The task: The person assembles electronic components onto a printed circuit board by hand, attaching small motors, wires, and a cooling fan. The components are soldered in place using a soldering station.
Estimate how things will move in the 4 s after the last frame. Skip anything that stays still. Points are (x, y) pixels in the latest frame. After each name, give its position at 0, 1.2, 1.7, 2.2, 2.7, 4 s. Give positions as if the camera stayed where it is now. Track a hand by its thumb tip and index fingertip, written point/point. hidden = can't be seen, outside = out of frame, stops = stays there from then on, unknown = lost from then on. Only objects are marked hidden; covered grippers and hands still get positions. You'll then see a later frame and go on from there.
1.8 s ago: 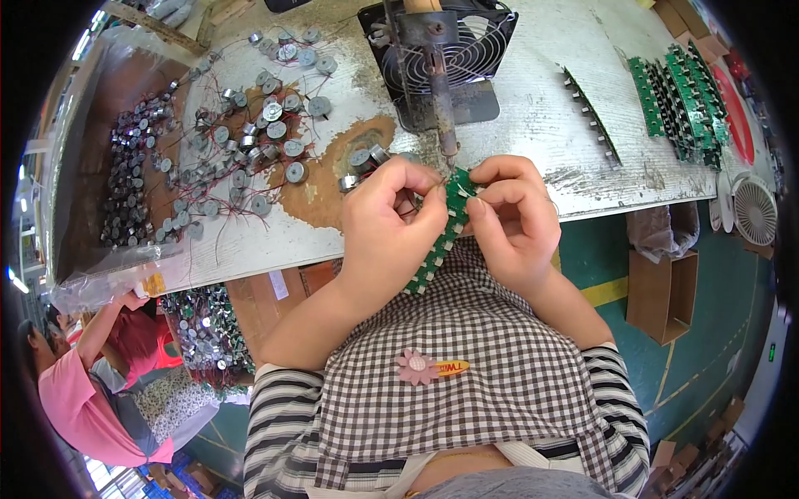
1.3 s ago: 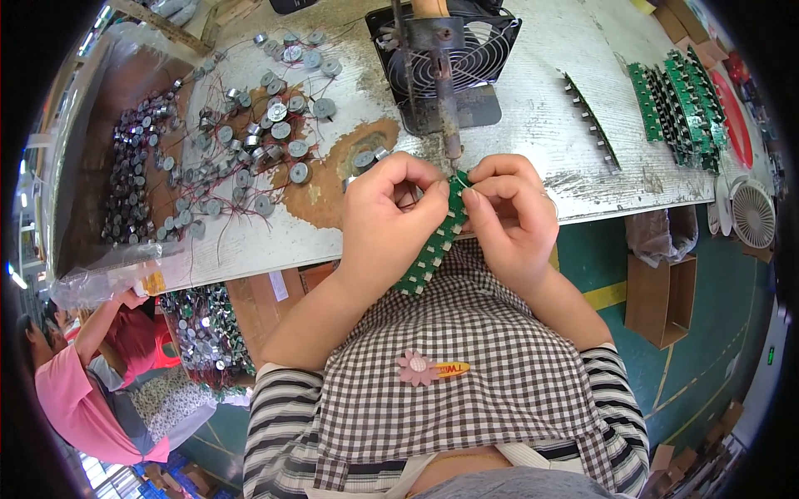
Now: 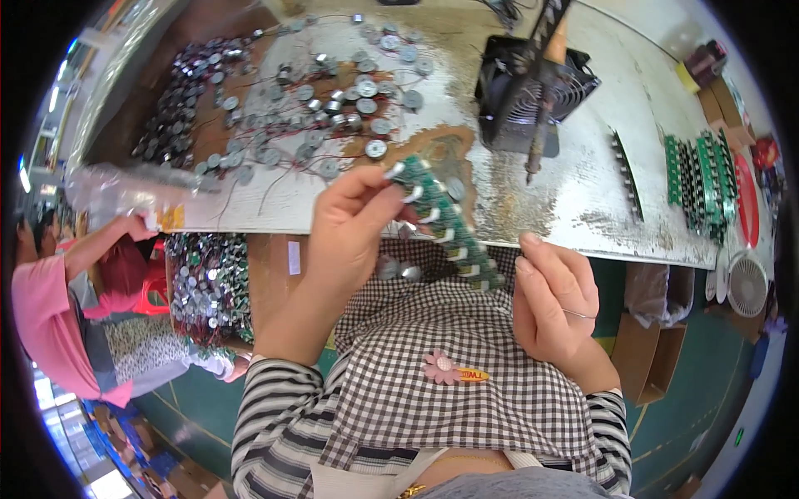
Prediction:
green circuit board strip: (446, 222) (409, 211) (412, 224) (400, 206) (400, 219) hidden
left hand: (394, 191)/(401, 176) (387, 189)/(403, 194) (393, 190)/(416, 212) (381, 191)/(403, 196) (401, 256)/(417, 271) (431, 276)/(427, 294)
right hand: (524, 271)/(523, 257) (426, 207)/(426, 195) (408, 230)/(426, 218) (421, 219)/(427, 203) (427, 211)/(439, 215) (432, 294)/(436, 276)

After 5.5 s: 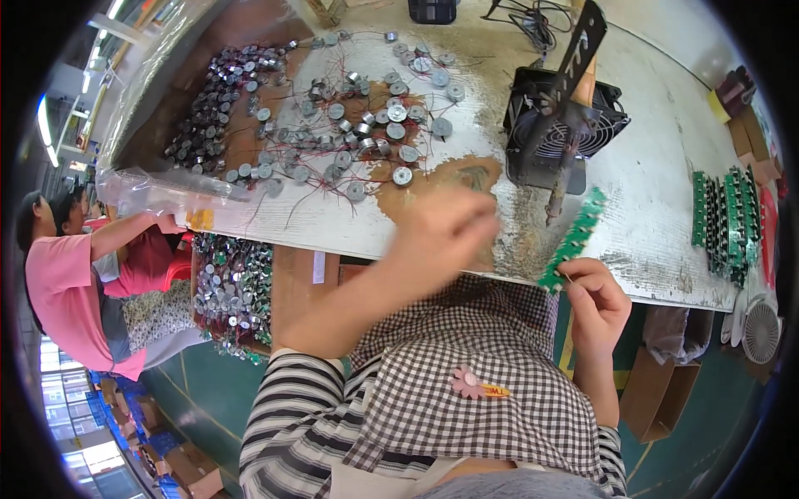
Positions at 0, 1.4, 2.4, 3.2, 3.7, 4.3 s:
green circuit board strip: (573, 240) (593, 194) (595, 189) (594, 193) (598, 181) (596, 184)
thin solder wire: (568, 279) (549, 240) (545, 245) (545, 249) (547, 237) (544, 239)
left hand: (492, 226)/(489, 212) (516, 225)/(517, 228) (530, 227)/(525, 229) (531, 231)/(527, 233) (536, 223)/(529, 225) (533, 223)/(530, 224)
right hand: (572, 287)/(572, 291) (552, 246)/(562, 247) (545, 257)/(557, 254) (546, 260)/(555, 258) (548, 249)/(560, 247) (546, 250)/(558, 249)

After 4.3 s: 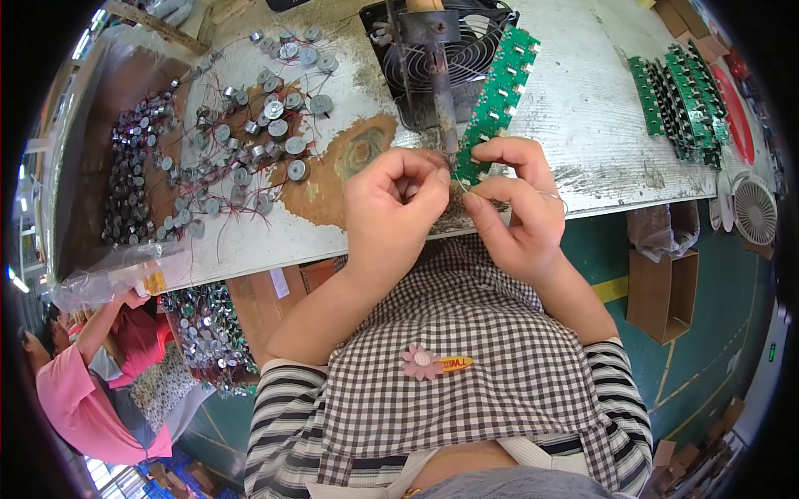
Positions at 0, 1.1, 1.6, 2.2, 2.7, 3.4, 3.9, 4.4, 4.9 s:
green circuit board strip: (497, 105) (495, 103) (494, 115) (490, 110) (487, 118) (492, 128) (482, 159) (486, 150) (486, 154)
thin solder wire: (462, 187) (474, 185) (466, 188) (457, 189) (476, 171) (486, 160) (466, 212) hidden hidden
small silver motor with wires: hidden (427, 243) (427, 246) (424, 243) (422, 249) (419, 250) (362, 148) stops
left hand: (443, 174)/(440, 176) (448, 176)/(443, 173) (448, 189)/(441, 183) (443, 182)/(434, 177) (444, 186)/(437, 182) (451, 193)/(440, 185) (436, 220)/(443, 208) (322, 75)/(314, 72) (324, 42)/(321, 35)
right hand: (470, 199)/(481, 193) (479, 192)/(492, 190) (476, 202)/(488, 198) (464, 200)/(474, 195) (483, 179)/(494, 173) (490, 167)/(501, 167) (466, 216)/(471, 208) (476, 195)/(491, 193) (480, 194)/(492, 193)

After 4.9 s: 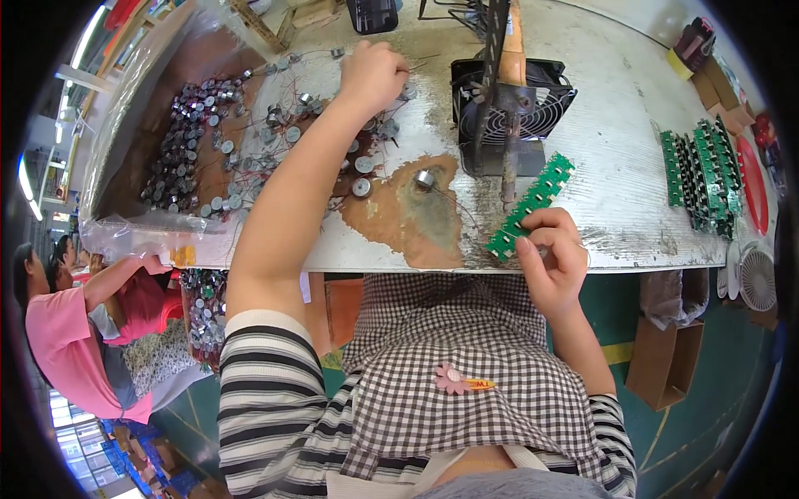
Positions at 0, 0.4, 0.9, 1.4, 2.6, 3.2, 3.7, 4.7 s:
green circuit board strip: (531, 207) (533, 206) (525, 201) (540, 193) (539, 199) (537, 199) (539, 216) (524, 209)
thin solder wire: hidden hidden (517, 241) (523, 234) (523, 241) (522, 244) (544, 227) (515, 222)
small silver motor with wires: hidden (373, 163) hidden hidden hidden hidden hidden (456, 169)
left hand: (401, 74)/(399, 67) (370, 97)/(374, 96) (475, 225)/(474, 226) (490, 216)/(488, 218) (492, 222)/(488, 224) (488, 226)/(486, 224) (460, 178)/(452, 163) (434, 216)/(434, 221)
right hand: (520, 240)/(530, 241) (523, 238)/(530, 237) (519, 246)/(533, 247) (539, 247)/(553, 250) (535, 249)/(551, 255) (531, 251)/(547, 254) (552, 232)/(556, 238) (525, 233)/(531, 235)

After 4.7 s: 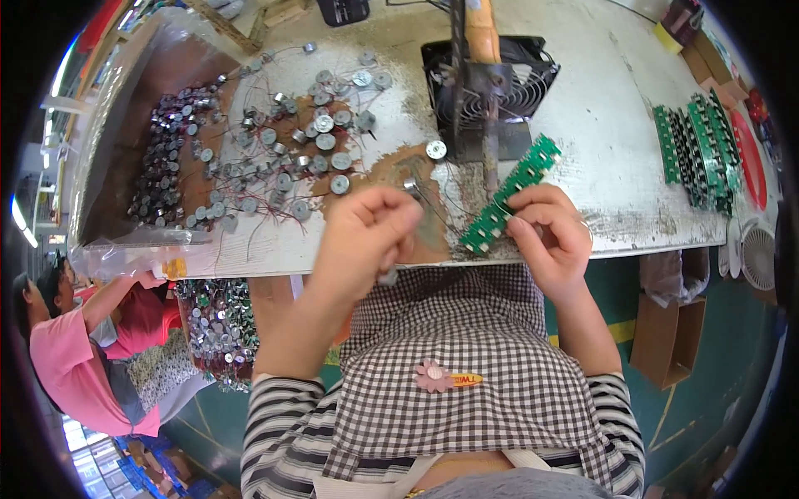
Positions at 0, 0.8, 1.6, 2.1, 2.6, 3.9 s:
green circuit board strip: (511, 196) (511, 195) (513, 197) (512, 199) (506, 196) (500, 215)
thin solder wire: (502, 211) (503, 224) (503, 223) (498, 227) (493, 224) (515, 207)
small silver motor with wires: (387, 274) hidden hidden hidden hidden (407, 180)
left hand: (413, 211)/(415, 216) (476, 210)/(471, 212) (479, 219)/(474, 221) (475, 225)/(468, 225) (473, 221)/(463, 223) (364, 64)/(357, 60)
right hand: (513, 221)/(520, 223) (516, 233)/(532, 236) (516, 231)/(531, 237) (510, 236)/(523, 241) (505, 234)/(518, 236) (529, 211)/(534, 220)

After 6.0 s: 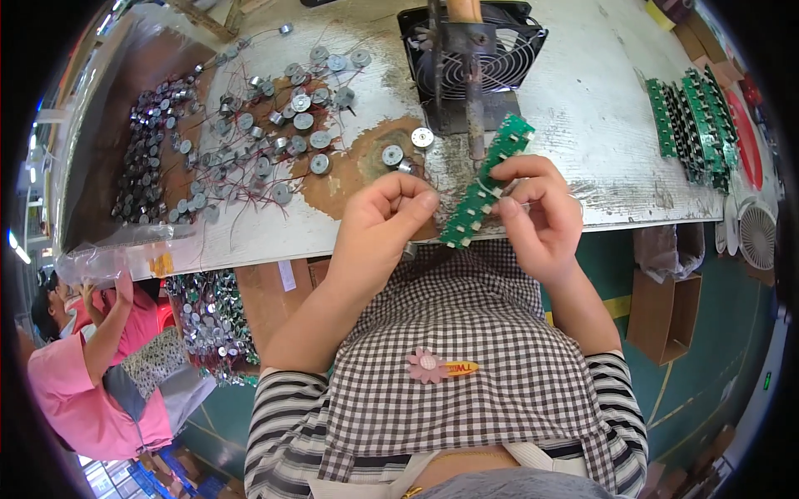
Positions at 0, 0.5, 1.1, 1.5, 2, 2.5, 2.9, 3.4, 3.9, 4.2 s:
green circuit board strip: (488, 182) (486, 182) (488, 185) (490, 184) (486, 187) (481, 202) (484, 201) (484, 195) (475, 200) (481, 196)
thin solder wire: (491, 192) (488, 194) (486, 202) (488, 190) (484, 196) (508, 173) (507, 172) (511, 177) (484, 196) (487, 190)
small silver motor with wires: (408, 253) hidden hidden hidden hidden (411, 185) (411, 185) (411, 185) hidden hidden
small silver motor with wires: hidden hidden hidden hidden hidden hidden hidden (343, 147) (415, 250) hidden
left hand: (432, 196)/(435, 199) (458, 184)/(455, 182) (460, 187)/(452, 188) (466, 191)/(461, 190) (463, 199)/(455, 199) (293, 64)/(292, 61) (369, 33)/(367, 24) (351, 96)/(354, 93) (446, 191)/(443, 196) (463, 184)/(460, 184)
right hand: (503, 201)/(514, 203) (503, 206)/(515, 208) (499, 208)/(513, 211) (497, 202)/(511, 204) (492, 206)/(505, 205) (519, 179)/(520, 186) (517, 179)/(521, 187) (521, 187)/(527, 191) (495, 202)/(505, 204) (499, 203)/(509, 201)

